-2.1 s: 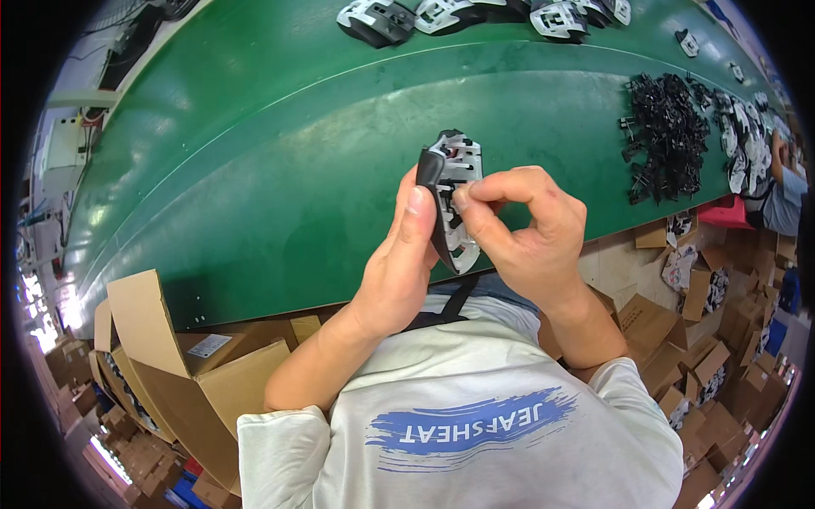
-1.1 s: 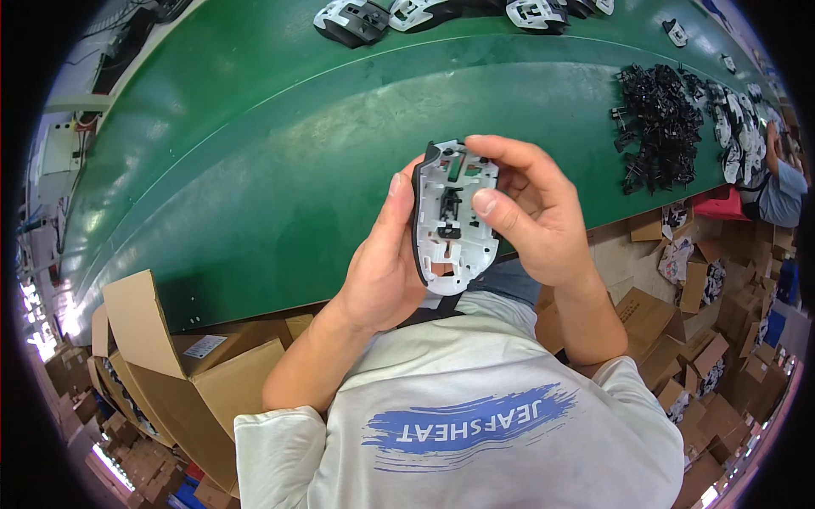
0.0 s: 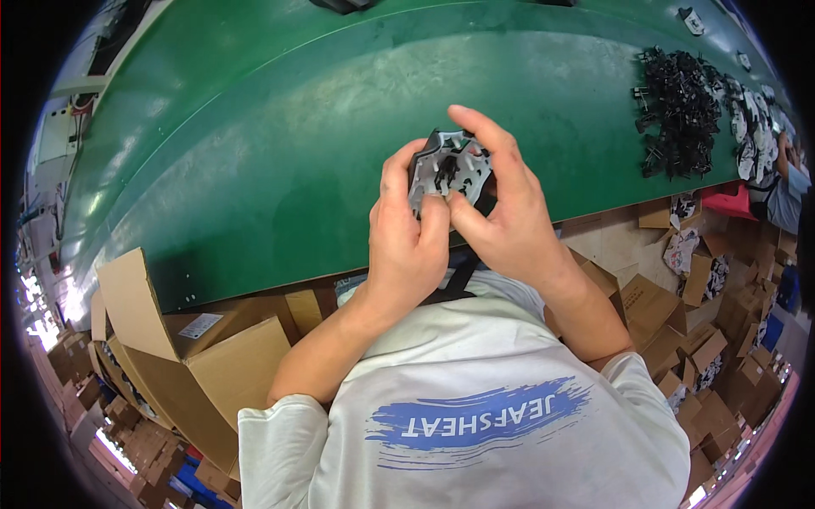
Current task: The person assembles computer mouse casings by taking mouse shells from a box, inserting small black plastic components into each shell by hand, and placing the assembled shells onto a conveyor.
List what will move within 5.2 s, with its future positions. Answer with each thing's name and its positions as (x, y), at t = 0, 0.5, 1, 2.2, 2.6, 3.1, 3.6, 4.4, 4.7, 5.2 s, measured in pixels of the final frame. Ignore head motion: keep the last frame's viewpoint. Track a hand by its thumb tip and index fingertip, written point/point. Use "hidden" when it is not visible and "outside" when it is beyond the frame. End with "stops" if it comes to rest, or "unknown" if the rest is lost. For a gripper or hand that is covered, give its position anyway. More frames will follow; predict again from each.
grey and black mouse shell: (450, 176) (419, 192) (162, 376) hidden hidden hidden hidden hidden hidden hidden
grey and black mouse shell: (344, 4) (344, 4) (344, 4) outside outside (427, 105) (448, 129) (457, 152) (437, 145) (450, 145)
small black plastic component: (446, 173) (421, 179) hidden hidden hidden hidden hidden hidden hidden hidden
small black plastic component: hidden hidden hidden (558, 102) (549, 65) (432, 94) (446, 123) (458, 150) (440, 145) (445, 145)
left hand: (431, 190)/(422, 142) (399, 208)/(382, 148) (164, 387)/(152, 392) (291, 13)/outside outside (362, 110)/(414, 52) (405, 132)/(438, 77) (438, 177)/(434, 105) (429, 170)/(420, 105) (428, 170)/(414, 111)
right hand: (462, 192)/(461, 112) (475, 211)/(469, 90) (652, 90)/(653, 72) (570, 105)/(569, 94) (558, 76)/(558, 70) (457, 104)/(474, 96) (466, 126)/(476, 122) (495, 144)/(493, 72) (470, 169)/(471, 78) (463, 171)/(470, 88)

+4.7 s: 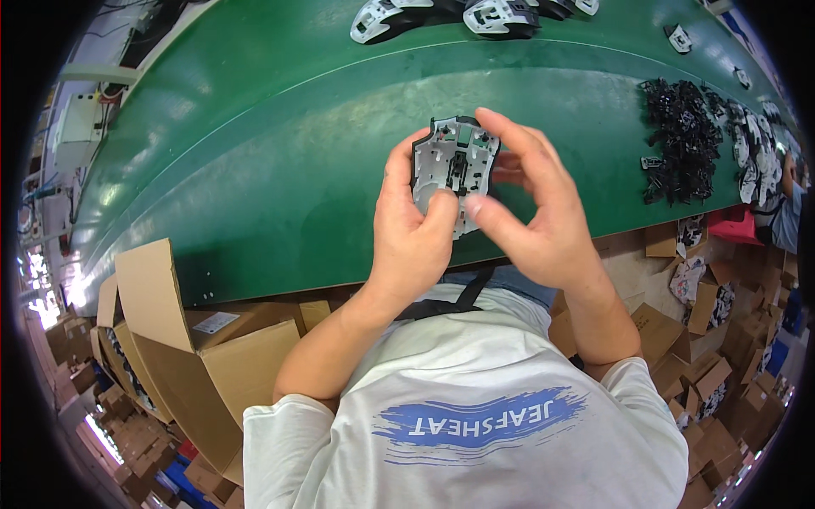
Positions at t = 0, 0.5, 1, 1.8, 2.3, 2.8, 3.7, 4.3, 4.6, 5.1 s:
grey and black mouse shell: (455, 172) (462, 170) (462, 170) (135, 399) hidden hidden hidden hidden hidden hidden
grey and black mouse shell: (381, 20) (381, 20) (381, 20) (381, 20) (381, 20) (347, 20) (448, 178) (475, 185) stops
small black plastic component: hidden hidden hidden (652, 160) (584, 124) (584, 140) (452, 182) (471, 184) stops
left hand: (447, 194)/(442, 136) (445, 194)/(436, 141) (454, 192)/(448, 145) (127, 401)/(128, 392) (151, 392)/(147, 389) (350, 46)/(329, 5) (406, 205)/(441, 161) (443, 192)/(468, 159) (467, 211)/(469, 165) (405, 185)/(468, 162)
right hand: (482, 194)/(486, 116) (476, 196)/(485, 123) (482, 192)/(487, 124) (647, 162)/(655, 149) (591, 130)/(589, 113) (591, 144)/(592, 125) (467, 176)/(480, 171) (480, 187)/(500, 187) (493, 188)/(498, 174) (517, 189)/(536, 119)

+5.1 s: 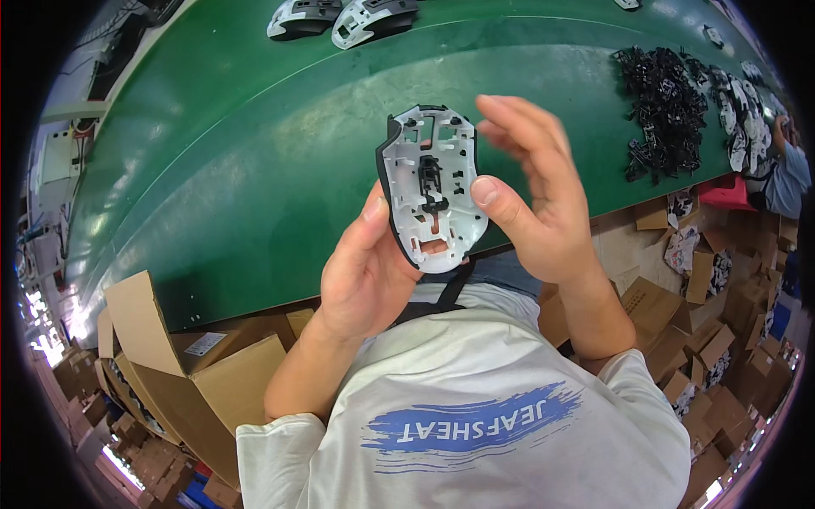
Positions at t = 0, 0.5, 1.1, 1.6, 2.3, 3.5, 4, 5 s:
grey and black mouse shell: (432, 188) (414, 186) (413, 191) (157, 344) hidden hidden hidden hidden
grey and black mouse shell: (303, 18) (303, 18) (303, 18) (303, 18) (303, 18) (346, 177) (402, 190) (417, 204)
small black plastic component: (430, 185) (420, 186) (411, 185) hidden hidden hidden hidden hidden
small black plastic component: hidden hidden hidden hidden (593, 100) (366, 191) (403, 192) (412, 203)
left hand: (354, 195)/(422, 161) (409, 203)/(400, 162) (400, 206)/(389, 165) (158, 359)/(136, 312) (204, 416)/(207, 414) (248, 167)/(342, 104) (335, 174)/(404, 134) (346, 179)/(420, 150)
right hand: (475, 185)/(489, 105) (443, 211)/(444, 131) (431, 199)/(423, 130) (610, 118)/(619, 99) (602, 94)/(606, 90) (396, 191)/(401, 157) (432, 184)/(426, 185) (450, 205)/(438, 187)

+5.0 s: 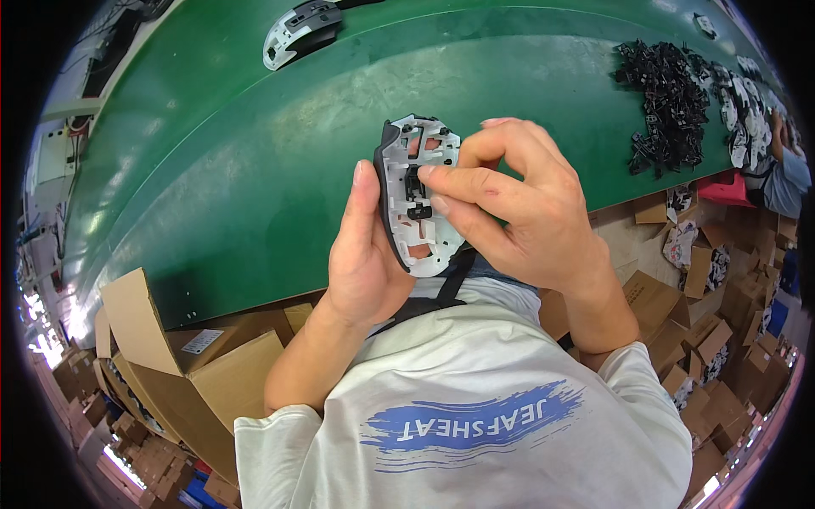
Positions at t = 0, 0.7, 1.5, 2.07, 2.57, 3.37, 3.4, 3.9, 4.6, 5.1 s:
grey and black mouse shell: (420, 195) (427, 185) (434, 177) (321, 244) hidden hidden hidden hidden hidden hidden
grey and black mouse shell: (303, 34) (303, 34) (303, 34) (303, 34) (303, 34) (303, 34) (303, 34) (202, 51) (419, 191) (433, 214)
small black plastic component: (416, 193) (429, 184) (429, 180) (330, 240) hidden hidden hidden hidden hidden hidden
small black plastic component: hidden hidden hidden hidden (613, 119) (534, 137) (536, 137) (516, 151) (416, 186) (425, 208)
left hand: (346, 169)/(423, 139) (417, 205)/(412, 145) (416, 199)/(407, 149) (304, 271)/(283, 199) (146, 423)/(147, 412) (128, 174)/(116, 138) (191, 108)/(183, 63) (237, 53)/(208, 43) (358, 158)/(425, 123) (374, 166)/(442, 140)
right hand: (455, 196)/(443, 177) (458, 180)/(454, 124) (446, 199)/(447, 126) (470, 266)/(451, 154) (616, 132)/(620, 119) (534, 129)/(533, 117) (536, 128)/(535, 116) (523, 153)/(521, 131) (442, 194)/(437, 185) (464, 217)/(452, 186)

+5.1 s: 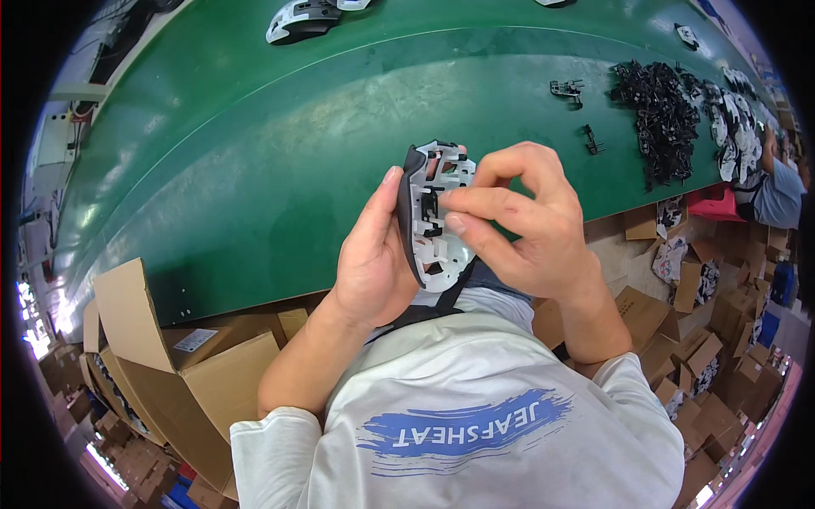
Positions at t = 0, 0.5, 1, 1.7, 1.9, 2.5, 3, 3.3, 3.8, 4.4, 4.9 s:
grey and black mouse shell: (438, 216) (439, 197) (415, 184) (432, 185) (437, 188) (282, 259) (178, 439) (251, 451) hidden hidden hidden
grey and black mouse shell: (303, 20) (303, 20) (303, 20) (303, 20) (303, 20) (303, 20) (303, 20) (303, 20) (303, 20) (206, 51) (357, 206)
small black plastic component: (432, 210) (435, 193) (418, 183) (428, 184) (432, 186) hidden hidden hidden hidden hidden hidden
small black plastic component: (592, 140) (592, 140) (592, 140) (592, 140) (592, 140) (572, 131) (557, 125) (546, 120) (523, 130) (526, 177) (363, 193)
left hand: (384, 169)/(448, 148) (431, 229)/(429, 158) (405, 203)/(399, 161) (415, 206)/(405, 165) (415, 205)/(407, 162) (277, 284)/(271, 220) (179, 443)/(166, 444) (253, 452)/(238, 452) (73, 262)/(55, 239) (209, 56)/(201, 52) (287, 230)/(367, 179)
right hand: (467, 221)/(458, 190) (473, 177)/(468, 128) (440, 213)/(437, 130) (441, 204)/(453, 134) (445, 206)/(456, 135) (533, 178)/(543, 116) (566, 126)/(565, 110) (555, 118)/(553, 103) (529, 131)/(530, 112) (528, 180)/(532, 160) (392, 193)/(388, 159)

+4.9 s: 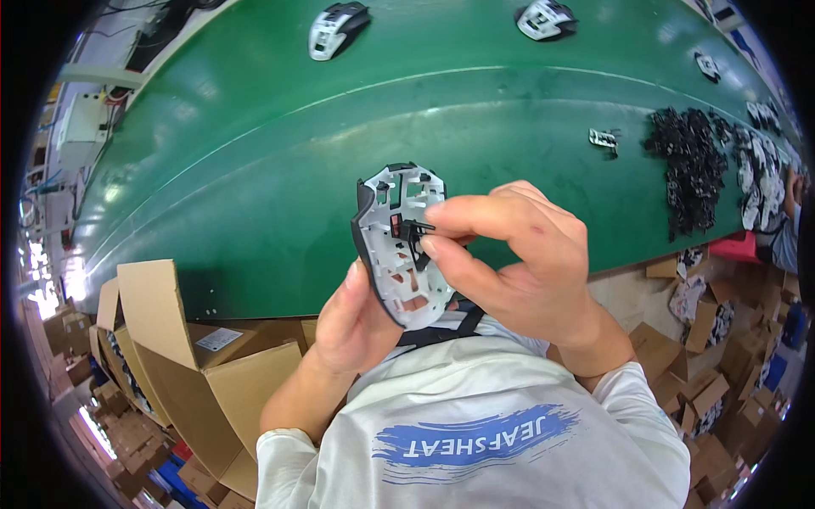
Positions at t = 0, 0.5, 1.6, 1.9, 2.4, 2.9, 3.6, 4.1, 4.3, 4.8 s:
grey and black mouse shell: (404, 244) (455, 241) (448, 231) (457, 232) (454, 231) (482, 303) (497, 312) (450, 236) (448, 232) (460, 228)
small black plastic component: (413, 237) (457, 239) (453, 228) (455, 228) (452, 228) hidden hidden (446, 233) (444, 230) (465, 228)
left hand: (338, 263)/(415, 219) (441, 272)/(469, 211) (438, 245)/(435, 201) (439, 247)/(433, 205) (439, 246)/(432, 210) (489, 298)/(457, 293) (502, 339)/(454, 257) (383, 232)/(470, 225) (372, 229)/(460, 209) (381, 214)/(480, 203)
right hand: (439, 240)/(443, 217) (471, 237)/(474, 216) (465, 253)/(474, 183) (474, 247)/(480, 182) (471, 246)/(469, 187) (481, 290)/(495, 270) (517, 306)/(533, 312) (463, 255)/(461, 170) (470, 260)/(472, 154) (529, 220)/(499, 149)

